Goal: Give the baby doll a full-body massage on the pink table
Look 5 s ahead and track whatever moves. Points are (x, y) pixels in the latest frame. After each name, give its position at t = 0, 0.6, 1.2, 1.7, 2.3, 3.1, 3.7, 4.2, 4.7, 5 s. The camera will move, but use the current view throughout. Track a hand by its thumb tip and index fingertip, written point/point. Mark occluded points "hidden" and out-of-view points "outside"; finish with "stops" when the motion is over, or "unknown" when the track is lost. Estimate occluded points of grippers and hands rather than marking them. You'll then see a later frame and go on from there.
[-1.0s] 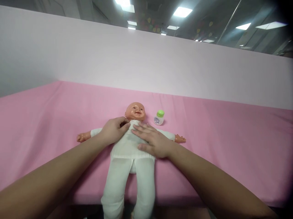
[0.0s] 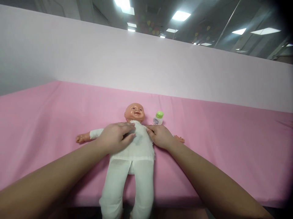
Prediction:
left hand: (134, 135)/(136, 129) (128, 124)/(128, 129) (139, 155)/(142, 155) (137, 154)/(146, 134) (128, 126)/(129, 129) (108, 134)/(105, 130) (99, 128)/(96, 123) (99, 123)/(96, 121) stops
right hand: (148, 128)/(144, 130) (128, 197)/(116, 170) (147, 127)/(146, 130) (147, 129)/(146, 133) (128, 184)/(118, 155) (148, 128)/(149, 130) (170, 139)/(173, 133) (171, 138)/(176, 134) (177, 126)/(176, 124) (176, 128)/(174, 127)

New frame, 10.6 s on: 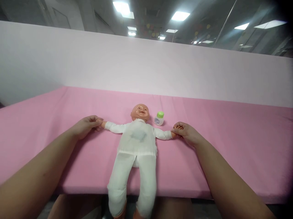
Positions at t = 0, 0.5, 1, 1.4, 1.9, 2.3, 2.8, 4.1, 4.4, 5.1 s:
left hand: (103, 122)/(102, 121) (101, 119)/(102, 121) (105, 121)/(106, 116) (112, 121)/(111, 121) (127, 140)/(134, 133) (120, 125)/(119, 120) (112, 121)/(109, 120) (113, 121)/(111, 123) (114, 121)/(112, 122) unknown
right hand: (172, 130)/(175, 130) (177, 123)/(176, 128) (170, 126)/(168, 127) (168, 126)/(169, 126) (151, 143)/(146, 140) (157, 129)/(157, 123) unknown

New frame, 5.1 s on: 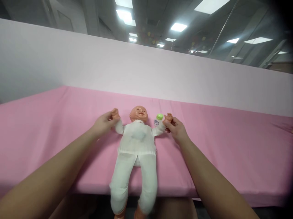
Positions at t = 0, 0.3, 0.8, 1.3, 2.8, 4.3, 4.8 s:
right hand: (164, 122)/(165, 120) (166, 126)/(169, 124) (152, 145)/(150, 138) (164, 120)/(165, 118) (166, 123)/(170, 123) (167, 121)/(168, 120) (150, 147)/(147, 139)

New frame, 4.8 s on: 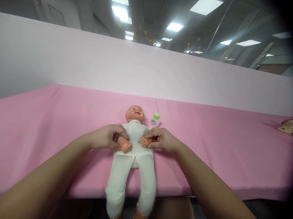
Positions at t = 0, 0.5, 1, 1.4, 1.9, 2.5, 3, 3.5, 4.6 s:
baby doll in white clothes: (135, 147) (133, 146) (134, 144) (134, 141) (134, 142) (135, 142) (136, 137) stops
left hand: (120, 148)/(127, 140) (117, 131)/(115, 129) (109, 118)/(105, 119) (107, 119)/(101, 118) (118, 132)/(124, 125) (124, 169)/(135, 153) (124, 143)/(131, 131) (128, 128)/(127, 121) (131, 182)/(140, 168)
right hand: (147, 147)/(144, 139) (156, 131)/(156, 129) (161, 123)/(163, 123) (161, 124)/(163, 123) (163, 123)/(164, 125) (162, 123)/(164, 125) (155, 123)/(158, 115) (147, 130)/(143, 123) (166, 122)/(168, 121)

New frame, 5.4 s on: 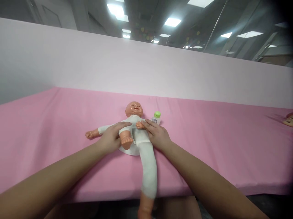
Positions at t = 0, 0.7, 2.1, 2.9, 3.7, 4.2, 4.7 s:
left hand: (129, 136)/(132, 124) (131, 174)/(144, 160) (135, 175)/(146, 163) (127, 139)/(133, 128) (130, 154)/(140, 144) (122, 133)/(129, 124) (130, 159)/(141, 155)
right hand: (148, 129)/(142, 122) (166, 122)/(169, 121) unknown

